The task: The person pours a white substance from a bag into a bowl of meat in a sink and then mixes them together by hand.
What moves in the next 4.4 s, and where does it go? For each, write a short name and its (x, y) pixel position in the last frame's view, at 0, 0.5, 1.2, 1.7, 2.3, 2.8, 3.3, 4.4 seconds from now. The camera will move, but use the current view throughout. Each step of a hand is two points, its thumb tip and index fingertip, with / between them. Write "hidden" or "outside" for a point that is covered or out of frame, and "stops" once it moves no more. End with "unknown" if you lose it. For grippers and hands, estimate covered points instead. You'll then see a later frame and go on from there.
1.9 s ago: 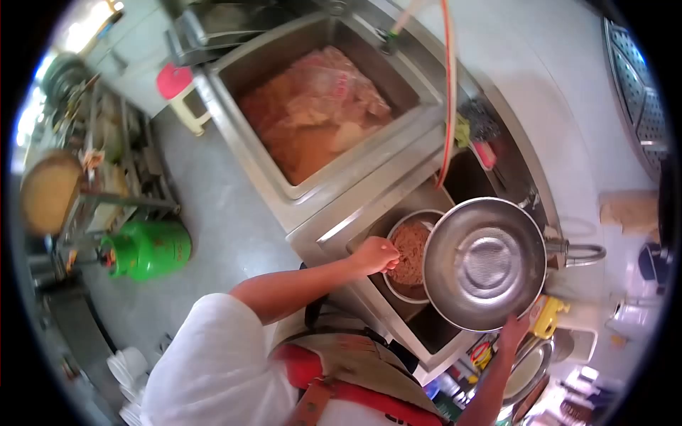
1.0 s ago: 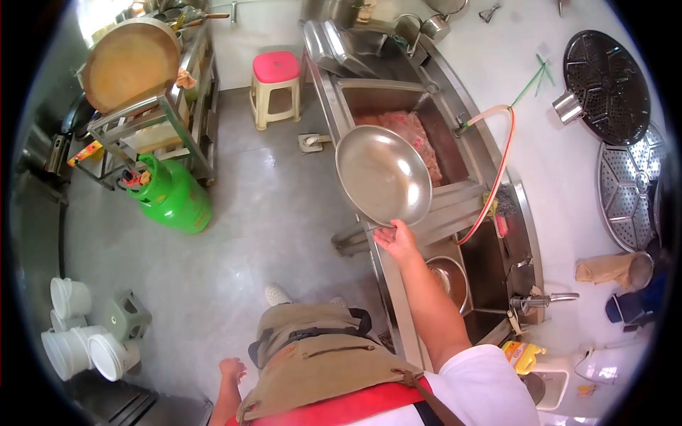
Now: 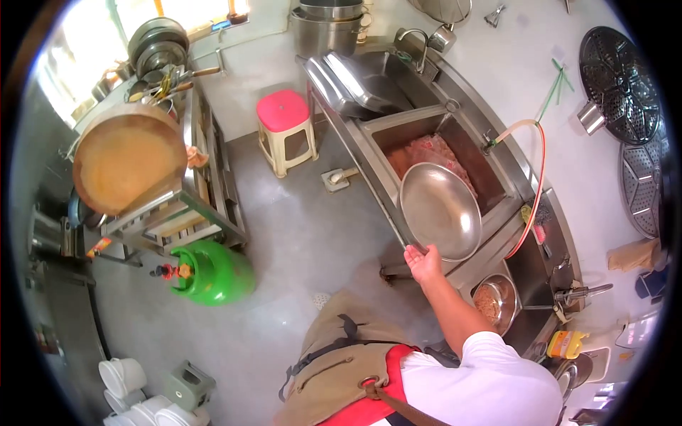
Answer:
shallow steel dish: (440, 211) (381, 142) (433, 174) (438, 154) stops
left hand: (289, 408)/(287, 413) (235, 352)/(237, 354) (234, 342)/(238, 347) (237, 354)/(244, 360) (234, 391)/(237, 395) unknown
right hand: (426, 244)/(418, 246) (373, 164)/(370, 172) (426, 176)/(423, 179) (354, 185)/(345, 183) (243, 307)/(247, 305) unknown

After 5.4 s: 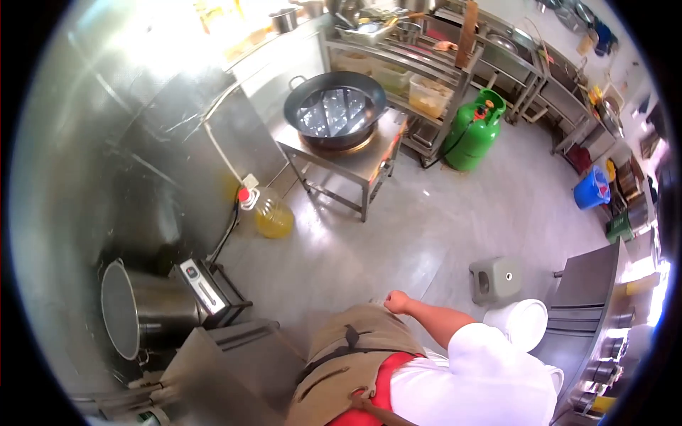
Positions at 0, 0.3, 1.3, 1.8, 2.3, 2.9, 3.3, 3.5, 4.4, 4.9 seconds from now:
white and blue plastic bag: outside (474, 138) (605, 120) (602, 95) (601, 90) (584, 79) (577, 75) (577, 77) (573, 77) (579, 82)
left hand: (164, 403)/(164, 408) (303, 302)/(291, 303) (588, 125)/(590, 125) (593, 106)/(591, 108) (596, 98)/(595, 102) (581, 85)/(582, 90) (574, 83)/(577, 87) (574, 82)/(577, 86) (569, 85)/(571, 87) (575, 90)/(577, 93)
right hand: (384, 304)/(387, 304) (408, 269)/(403, 252) (576, 142)/(575, 142) (593, 114)/(594, 117) (599, 104)/(597, 106) (586, 92)/(585, 94) (581, 89)/(581, 93) (581, 88)/(581, 93) (577, 89)/(577, 93) (583, 93)/(582, 97)

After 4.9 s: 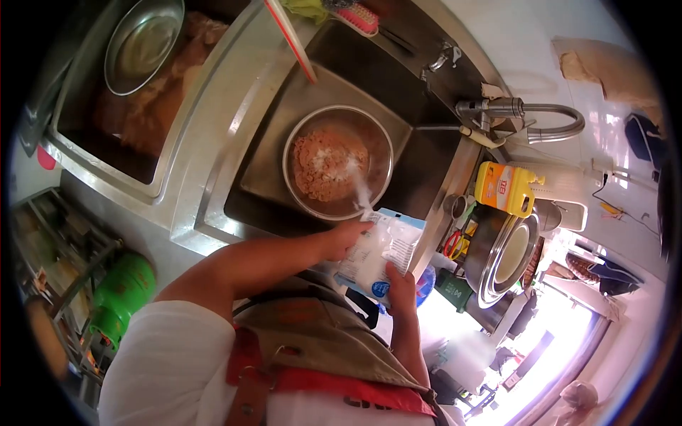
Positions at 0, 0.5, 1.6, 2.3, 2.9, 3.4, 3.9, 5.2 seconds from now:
white and blue plastic bag: (380, 253) (373, 238) (388, 240) (386, 247) (404, 242) (425, 267) (516, 270) hidden
left hand: (374, 223)/(380, 230) (359, 208)/(372, 216) (374, 207)/(385, 214) (377, 218)/(385, 223) (400, 243)/(411, 219) (419, 262)/(425, 234) (363, 258)/(359, 246) (324, 149)/(319, 139)
right hand: (389, 263)/(382, 263) (386, 248)/(379, 246) (400, 252)/(391, 249) (395, 258)/(389, 254) (381, 254)/(379, 244) (439, 281)/(423, 267) (504, 286)/(515, 277) (363, 147)/(362, 146)

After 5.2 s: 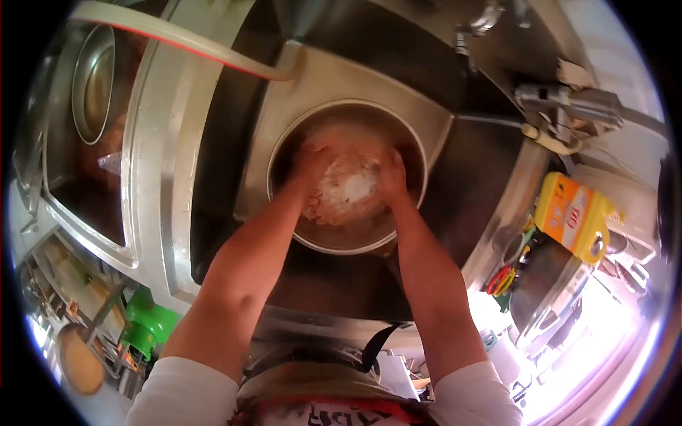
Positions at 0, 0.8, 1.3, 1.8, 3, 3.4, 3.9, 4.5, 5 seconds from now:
pile of raw meat strips: (345, 183) (356, 153) (343, 189) (362, 161) (357, 156) (343, 187) (341, 172) stops
left hand: (329, 158)/(323, 143) (346, 158)/(348, 147) (346, 162)/(345, 157) (352, 161)/(347, 148) (349, 149)/(348, 137) (344, 157)/(335, 137) (334, 178)/(332, 160) (335, 179)/(331, 166) (338, 151)/(327, 139)
right hand: (381, 153)/(381, 149) (348, 173)/(358, 157) (348, 159)/(345, 156) (344, 173)/(351, 161) (337, 183)/(340, 177) (352, 139)/(353, 132) (343, 176)/(348, 162) (350, 191)/(354, 183) (366, 147)/(367, 143)

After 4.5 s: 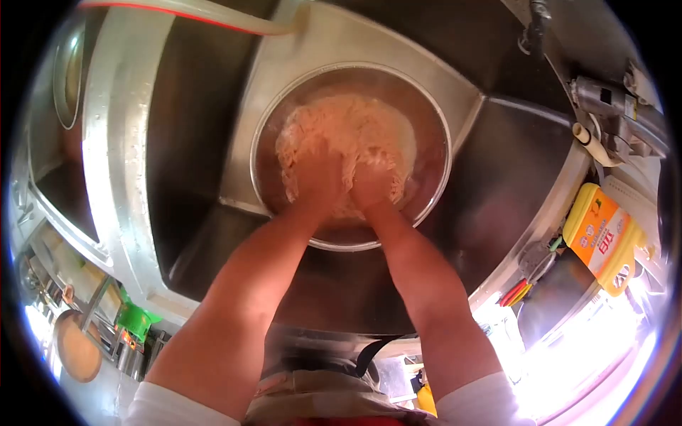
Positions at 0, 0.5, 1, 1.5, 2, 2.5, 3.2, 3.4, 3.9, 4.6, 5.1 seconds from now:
pile of raw meat strips: (344, 149) (346, 149) (345, 154) (345, 140) (339, 133) (340, 163) (340, 150) (345, 144) (342, 150) (343, 138) (347, 139)
left hand: (338, 161)/(334, 145) (343, 128)/(330, 112) (329, 150)/(311, 135) (333, 186)/(334, 161) (360, 149)/(363, 128) (333, 181)/(324, 160) (325, 189)/(332, 158) (345, 138)/(339, 118) (325, 149)/(322, 123) (342, 146)/(338, 134) (335, 120)/(322, 99)
right hand: (356, 174)/(361, 164) (378, 125)/(380, 120) (338, 171)/(345, 146) (348, 191)/(354, 169) (362, 162)/(366, 158) (348, 180)/(346, 173) (358, 183)/(359, 152) (350, 151)/(358, 125) (341, 159)/(344, 130) (347, 188)/(350, 174) (354, 139)/(362, 118)

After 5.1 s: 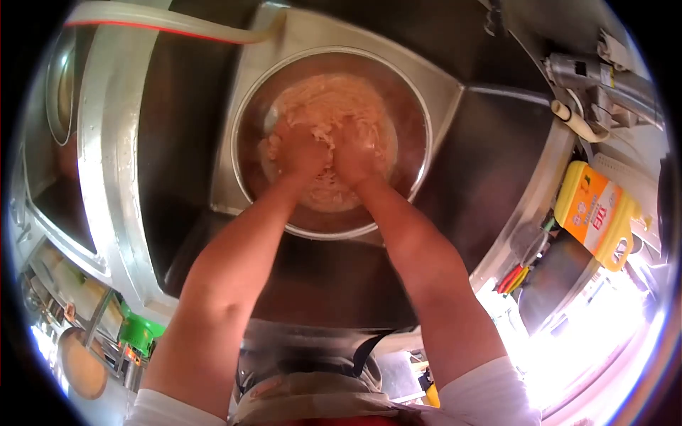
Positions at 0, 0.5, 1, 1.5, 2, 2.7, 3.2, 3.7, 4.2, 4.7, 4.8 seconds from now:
pile of raw meat strips: (329, 138) (332, 139) (329, 131) (338, 117) (328, 161) (325, 139) (328, 125) (325, 157) (327, 125) (325, 122) (333, 109)
left hand: (317, 121)/(303, 102) (334, 153)/(329, 120) (325, 159)/(327, 126) (342, 106)/(344, 92) (333, 149)/(334, 140) (313, 178)/(321, 158) (345, 124)/(348, 111) (325, 160)/(326, 137) (328, 124)/(324, 100) (318, 129)/(317, 121) (332, 114)/(333, 111)
right hand: (337, 138)/(343, 117) (349, 155)/(356, 124) (340, 169)/(344, 161) (318, 149)/(317, 146) (338, 128)/(330, 128) (335, 179)/(334, 165) (329, 152)/(327, 157) (338, 140)/(334, 135) (331, 141)/(337, 116) (326, 137)/(335, 127) (325, 140)/(332, 132)

